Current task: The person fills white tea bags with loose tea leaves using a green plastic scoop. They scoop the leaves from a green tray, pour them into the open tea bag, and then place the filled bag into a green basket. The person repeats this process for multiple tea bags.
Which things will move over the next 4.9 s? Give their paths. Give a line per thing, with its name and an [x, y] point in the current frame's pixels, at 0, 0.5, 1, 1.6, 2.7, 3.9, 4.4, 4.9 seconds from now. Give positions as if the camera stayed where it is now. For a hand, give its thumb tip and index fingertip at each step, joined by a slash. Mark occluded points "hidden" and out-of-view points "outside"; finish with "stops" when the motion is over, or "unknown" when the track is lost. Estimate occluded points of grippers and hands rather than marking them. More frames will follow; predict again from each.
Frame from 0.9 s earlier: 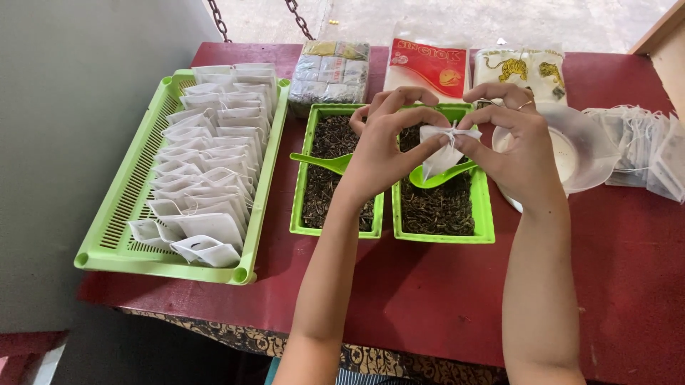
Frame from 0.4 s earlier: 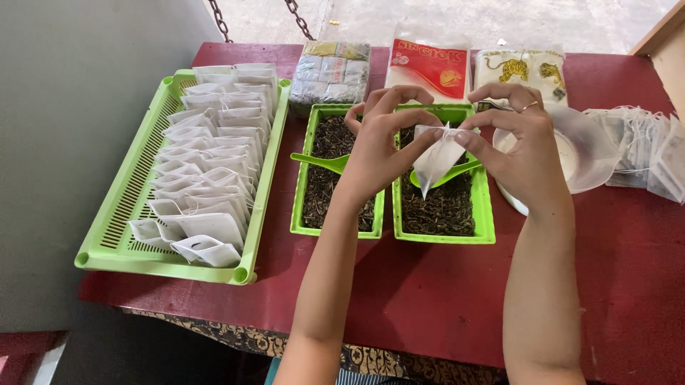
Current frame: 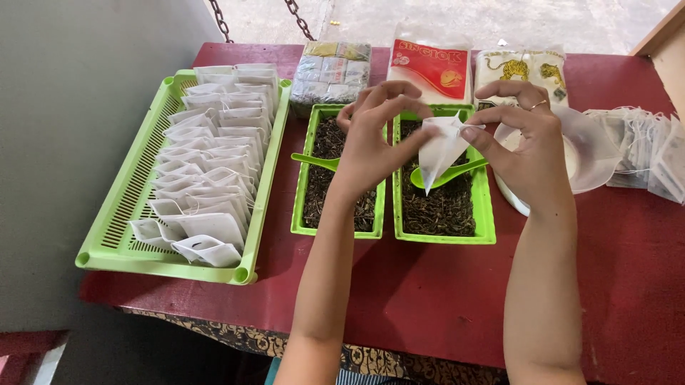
white tea bag: [441, 149] [435, 147] [438, 135] [433, 134] stops
green plastic scoop: [443, 174] [443, 174] [443, 174] [445, 175] [441, 174] [424, 171] [438, 156] [453, 139]
left hand: [438, 134]/[430, 118] [458, 181]/[457, 122] [436, 167]/[431, 111] [423, 165]/[422, 116] [422, 163]/[421, 117] [422, 162]/[415, 123] [419, 161]/[417, 114] [419, 163]/[421, 115]
right hand: [462, 127]/[467, 125] [458, 130]/[461, 122] [479, 123]/[470, 97] [486, 166]/[485, 162] [471, 168]/[469, 163] [446, 144]/[446, 137] [458, 128]/[455, 127] [461, 145]/[458, 139]

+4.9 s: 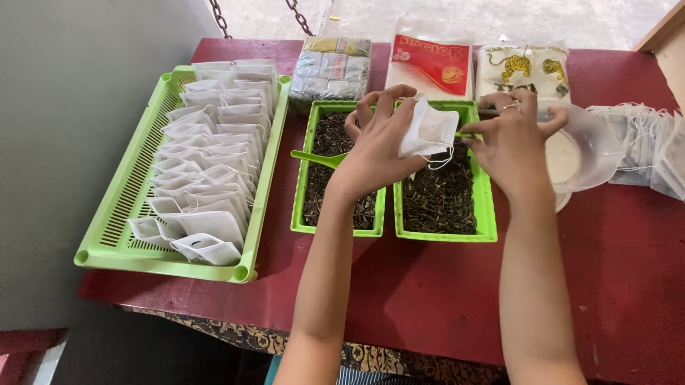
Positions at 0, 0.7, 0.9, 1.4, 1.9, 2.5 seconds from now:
green plastic scoop: [454, 136] [433, 171] [437, 185] [442, 159] [438, 171] [433, 185]
left hand: [420, 160]/[422, 111] [422, 160]/[421, 118] [425, 163]/[417, 125] stops
right hand: [462, 142]/[460, 135] [452, 157]/[452, 154] [453, 169]/[450, 167] [464, 141]/[465, 137] [465, 126]/[465, 121] [454, 162]/[451, 165]

